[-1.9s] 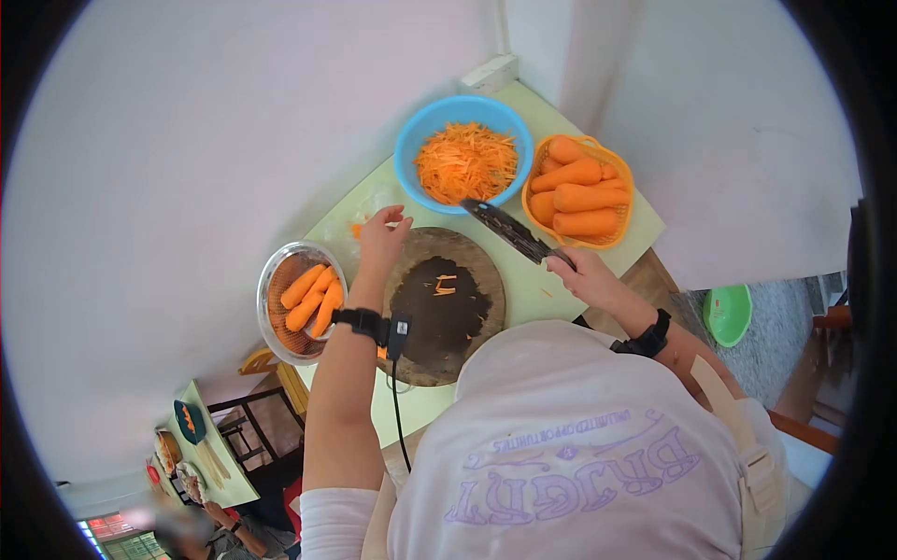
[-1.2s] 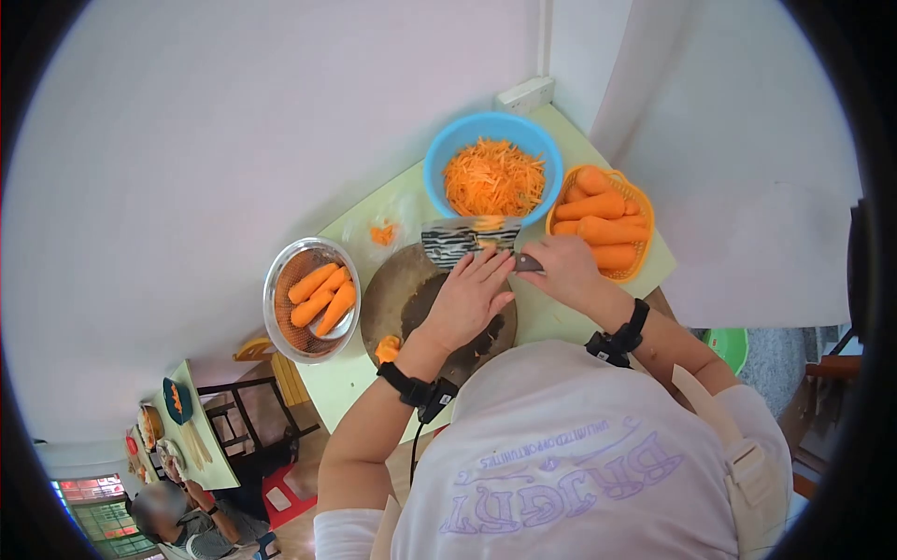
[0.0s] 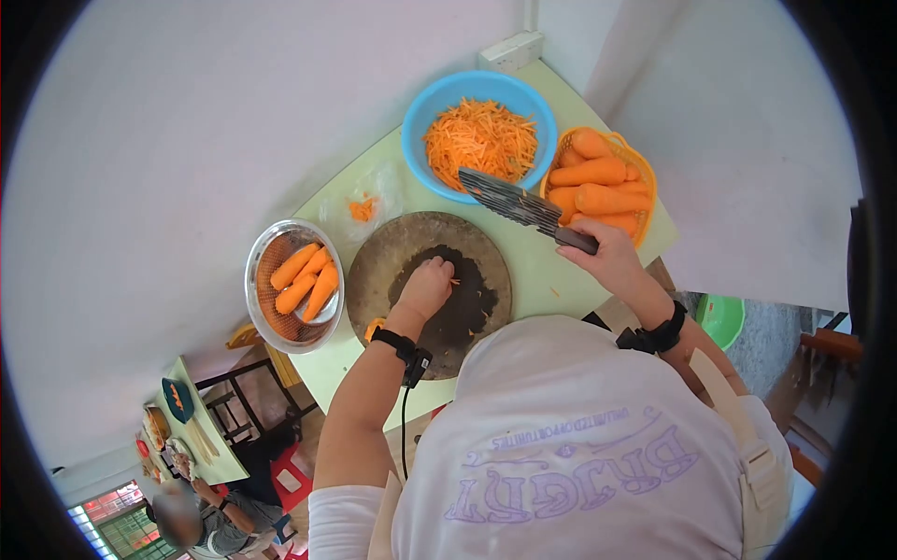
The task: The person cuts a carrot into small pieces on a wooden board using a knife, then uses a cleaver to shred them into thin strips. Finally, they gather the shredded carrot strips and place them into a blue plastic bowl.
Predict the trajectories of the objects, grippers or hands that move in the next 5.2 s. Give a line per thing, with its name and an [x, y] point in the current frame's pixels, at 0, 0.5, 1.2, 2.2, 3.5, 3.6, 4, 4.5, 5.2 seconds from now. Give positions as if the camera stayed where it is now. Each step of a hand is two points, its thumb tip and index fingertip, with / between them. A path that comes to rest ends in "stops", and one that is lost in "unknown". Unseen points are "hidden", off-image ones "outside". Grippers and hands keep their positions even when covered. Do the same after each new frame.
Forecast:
cleaver with dark patterned blade: [519, 206] [543, 224] [549, 249] [448, 268] [448, 267] [448, 266] [448, 265] stops
small bunch of thin carrot strips: [453, 280] [442, 229] hidden hidden hidden hidden hidden hidden hidden
left hand: [445, 283]/[447, 276] [435, 232]/[434, 226] [450, 119]/[450, 106] [381, 341]/[364, 324] [385, 346]/[369, 338] [385, 347]/[371, 338] [389, 345]/[369, 330] [396, 342]/[388, 332] [413, 356]/[397, 344]
right hand: [564, 253]/[571, 235] [580, 273]/[587, 256] [589, 294]/[594, 279] [478, 281]/[490, 274] [482, 284]/[497, 278] [481, 283]/[496, 279] stops

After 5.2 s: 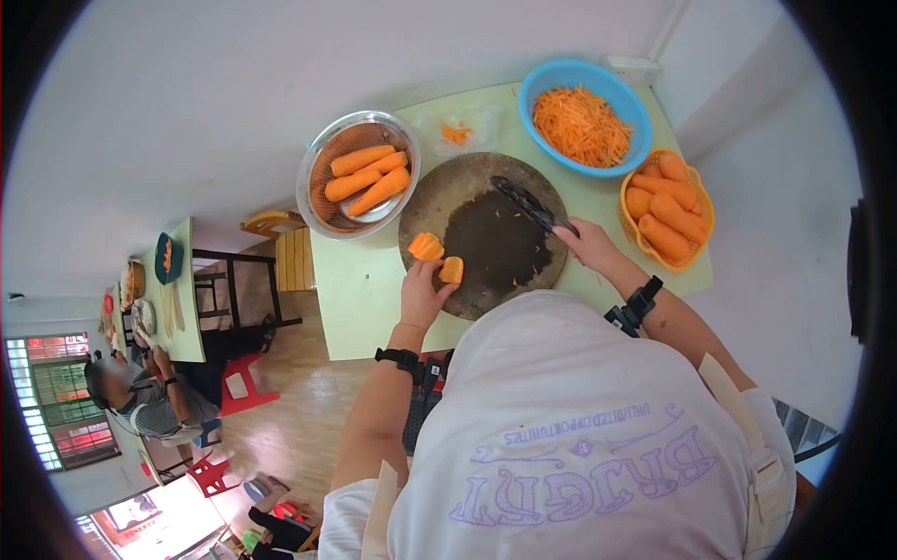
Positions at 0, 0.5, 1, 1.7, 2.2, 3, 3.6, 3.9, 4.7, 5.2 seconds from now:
cleaver with dark patterned blade: [530, 204] [530, 203] [530, 204] [526, 205] [529, 223] [526, 237] [520, 234] [512, 227] [500, 219] [498, 219]
small stack of carrot slices: [451, 270] [452, 271] [451, 270] [501, 229] [508, 241] [511, 242] [512, 242] [510, 242] [504, 231] [503, 232]
left hand: [450, 284]/[441, 266] [449, 280]/[440, 265] [442, 268]/[431, 254] [495, 236]/[489, 224] [501, 256]/[497, 237] [506, 246]/[506, 237] [507, 244]/[505, 236] [515, 257]/[506, 238] [499, 234]/[498, 226] [498, 232]/[496, 226]
right hand: [555, 230]/[566, 241] [555, 229]/[565, 240] [554, 229]/[564, 240] [551, 233]/[562, 236] [553, 247]/[566, 248] [547, 255]/[557, 254] [542, 253]/[549, 250] [541, 249]/[549, 246] [527, 239]/[532, 232] [524, 237]/[531, 232]

